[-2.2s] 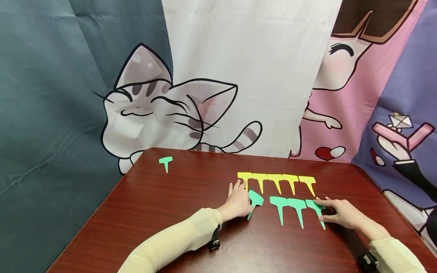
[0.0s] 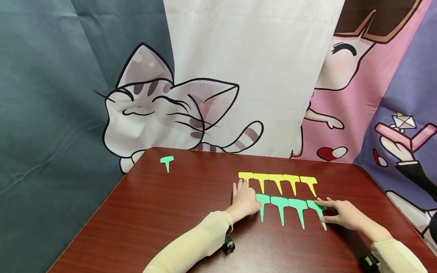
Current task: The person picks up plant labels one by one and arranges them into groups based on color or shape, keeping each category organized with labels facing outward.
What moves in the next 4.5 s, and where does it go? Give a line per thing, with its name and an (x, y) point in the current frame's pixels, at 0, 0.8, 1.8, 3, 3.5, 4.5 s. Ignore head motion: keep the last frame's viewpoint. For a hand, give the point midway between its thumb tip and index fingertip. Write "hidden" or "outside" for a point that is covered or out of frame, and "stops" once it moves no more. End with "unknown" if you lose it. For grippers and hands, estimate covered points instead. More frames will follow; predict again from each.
left hand: (254, 207) (232, 179) (196, 165) (169, 163) (163, 164) (161, 165)

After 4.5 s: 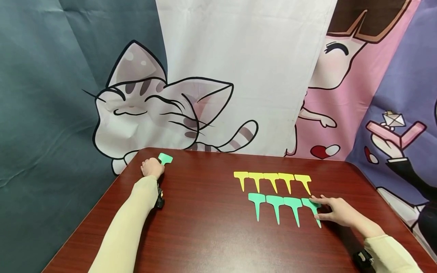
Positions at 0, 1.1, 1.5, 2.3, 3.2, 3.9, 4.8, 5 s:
green T-shaped plant label: (165, 160) (168, 160) (171, 161) (188, 167) (206, 179) (222, 189) (235, 197) (236, 197)
left hand: (155, 166) (161, 169) (164, 172) (179, 176) (198, 189) (214, 197) (229, 207) (231, 209)

